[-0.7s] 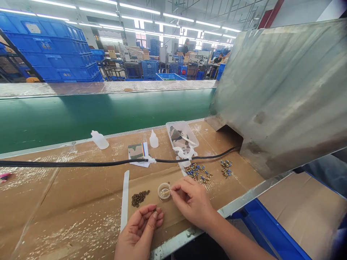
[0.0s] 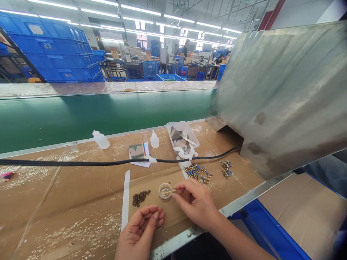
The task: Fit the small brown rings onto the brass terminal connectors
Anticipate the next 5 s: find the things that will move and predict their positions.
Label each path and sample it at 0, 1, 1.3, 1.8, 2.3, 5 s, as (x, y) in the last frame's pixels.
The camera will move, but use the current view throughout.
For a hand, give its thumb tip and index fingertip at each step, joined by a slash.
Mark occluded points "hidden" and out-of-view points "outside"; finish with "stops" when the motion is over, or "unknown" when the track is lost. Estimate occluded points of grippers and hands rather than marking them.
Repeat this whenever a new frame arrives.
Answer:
right hand: (176, 196)/(174, 193) (176, 195)/(174, 194) (175, 195)/(172, 194) (174, 191)/(171, 192) (180, 185)/(179, 191) (206, 180)/(203, 181)

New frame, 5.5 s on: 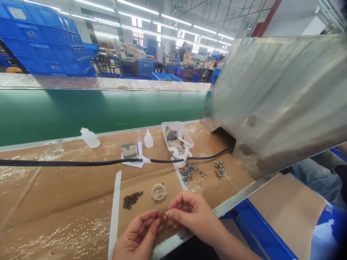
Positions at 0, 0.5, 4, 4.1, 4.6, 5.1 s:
brass terminal connector with blue sleeve: (166, 215) (161, 217) stops
left hand: (161, 218)/(158, 213) (161, 223)/(161, 216) (158, 224)/(151, 213) (158, 224)/(151, 213) (157, 227)/(149, 212) (154, 228)/(146, 212)
right hand: (167, 216)/(170, 212) (163, 219)/(164, 220) (166, 225)/(161, 226) (166, 225)/(161, 226) (165, 225)/(162, 228) (167, 221)/(162, 219)

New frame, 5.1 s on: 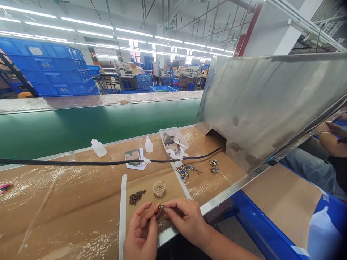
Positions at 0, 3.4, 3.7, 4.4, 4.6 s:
right hand: (167, 210)/(163, 209) (163, 203)/(165, 207) stops

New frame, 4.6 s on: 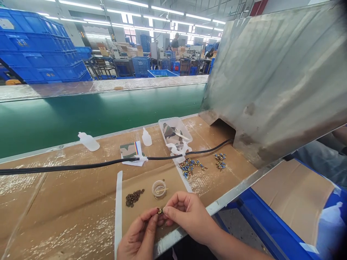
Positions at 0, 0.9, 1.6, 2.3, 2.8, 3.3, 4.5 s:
right hand: (160, 212)/(166, 213) (161, 210)/(166, 211) (162, 211)/(166, 211) (162, 208)/(166, 211) (165, 215)/(163, 219) (164, 222)/(161, 225) (165, 221)/(162, 224)

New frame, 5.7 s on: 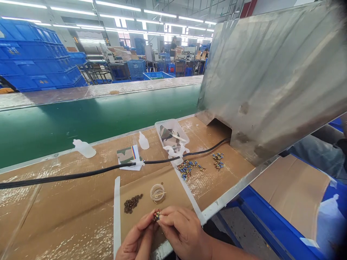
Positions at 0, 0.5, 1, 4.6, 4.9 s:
right hand: (163, 224)/(160, 228) (162, 224)/(160, 228) (162, 224)/(160, 228) (198, 183)/(198, 183) (194, 185)/(193, 185)

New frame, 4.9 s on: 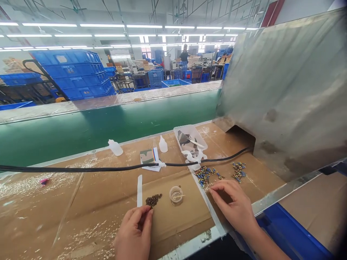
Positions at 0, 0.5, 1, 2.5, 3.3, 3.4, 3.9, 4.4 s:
left hand: (152, 212)/(151, 211) (151, 213)/(153, 213) (157, 211)/(153, 211) (165, 217)/(162, 214) (174, 221)/(174, 214) (175, 223)/(175, 215) (172, 221)/(173, 213) (173, 222)/(174, 216)
right hand: (213, 191)/(212, 191) (214, 190)/(213, 191) (213, 191)/(213, 192) (199, 210)/(197, 212) (178, 219)/(176, 224) (178, 218)/(175, 224) (178, 219)/(174, 222) (178, 220)/(175, 221)

